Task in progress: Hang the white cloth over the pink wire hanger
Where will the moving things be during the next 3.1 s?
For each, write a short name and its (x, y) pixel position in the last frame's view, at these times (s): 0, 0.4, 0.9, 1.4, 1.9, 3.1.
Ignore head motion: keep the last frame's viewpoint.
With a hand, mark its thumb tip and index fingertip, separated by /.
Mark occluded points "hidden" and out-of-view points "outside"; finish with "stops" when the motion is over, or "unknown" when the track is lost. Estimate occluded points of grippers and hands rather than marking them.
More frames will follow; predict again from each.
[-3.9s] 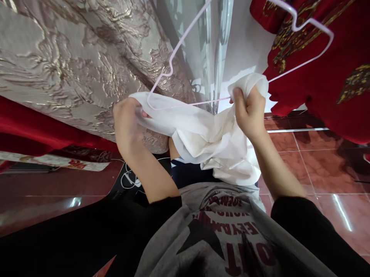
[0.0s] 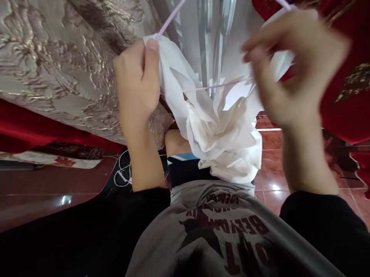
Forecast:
white cloth: (220, 132) (220, 139) (215, 140) (214, 139) (216, 145) (229, 132)
pink wire hanger: (223, 85) (207, 96) (201, 101) (204, 102) (196, 98) (207, 100)
left hand: (156, 46)/(145, 74) (161, 89)/(155, 75) (185, 103)/(180, 107) (177, 96)/(174, 97) (157, 102)/(165, 96) (167, 94)/(183, 104)

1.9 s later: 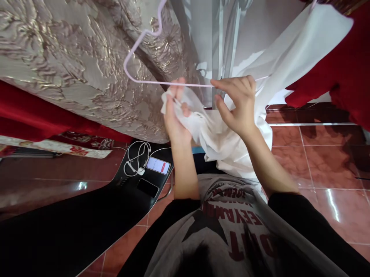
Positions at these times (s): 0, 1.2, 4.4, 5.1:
white cloth: (227, 138) (244, 124) (230, 125) (232, 125)
pink wire hanger: (208, 85) (222, 87) (220, 83) (221, 86)
left hand: (166, 90)/(175, 83) (179, 79)/(194, 92) (194, 68)/(166, 44) (202, 61)/(193, 59)
right hand: (219, 95)/(210, 85) (348, 31)/(352, 53) (226, 90)/(221, 86) (226, 83)/(230, 90)

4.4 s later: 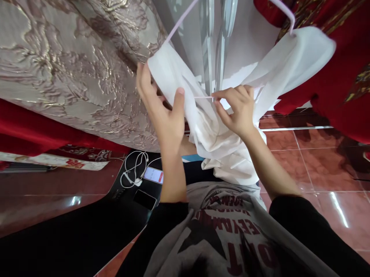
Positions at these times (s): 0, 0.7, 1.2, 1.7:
white cloth: (221, 135) (222, 135) (226, 139) (235, 134)
pink wire hanger: (210, 97) (211, 100) (211, 101) (220, 97)
left hand: (185, 88)/(160, 69) (191, 82)/(184, 80) (152, 106)/(157, 96) (176, 98)/(187, 105)
right hand: (216, 103)/(212, 99) (214, 98)/(220, 102) (213, 99)/(217, 104) (283, 81)/(352, 41)

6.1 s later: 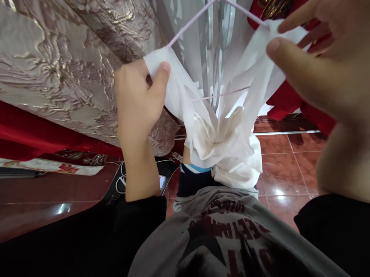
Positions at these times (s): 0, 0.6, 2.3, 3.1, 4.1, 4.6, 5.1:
white cloth: (223, 135) (223, 139) (237, 135) (237, 134) (239, 134) (245, 134) (245, 135)
pink wire hanger: (223, 95) (213, 107) (217, 104) (218, 105) (218, 106) (224, 104) (231, 103)
left hand: (166, 66)/(156, 92) (188, 112)/(163, 104) (174, 106)/(182, 113) (176, 106)/(185, 115) (175, 105)/(183, 114) (178, 106)/(186, 114) (180, 107)/(187, 115)
right hand: (267, 45)/(279, 43) (220, 109)/(217, 109) (258, 102)/(300, 63) (263, 102)/(256, 91) unknown

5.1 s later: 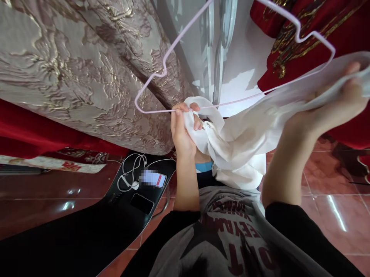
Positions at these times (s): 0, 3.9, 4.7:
white cloth: (246, 135) (229, 133) (224, 138)
pink wire hanger: (231, 102) (230, 92) (212, 106)
left hand: (179, 106)/(186, 115) (179, 71)/(177, 76) (187, 96)/(176, 92)

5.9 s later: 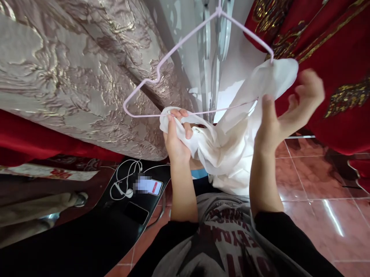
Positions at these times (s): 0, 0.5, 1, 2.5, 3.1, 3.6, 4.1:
white cloth: (231, 142) (232, 143) (233, 143) (231, 144) (235, 143) (240, 144) (232, 145)
pink wire hanger: (211, 112) (212, 112) (216, 113) (214, 114) (216, 114) (221, 113) (220, 112)
right hand: (266, 99)/(295, 77) (261, 100)/(271, 90) (269, 98)/(272, 119) (274, 92)/(282, 110) (296, 90)/(292, 94) (362, 59)/(365, 53) (250, 97)/(243, 108)

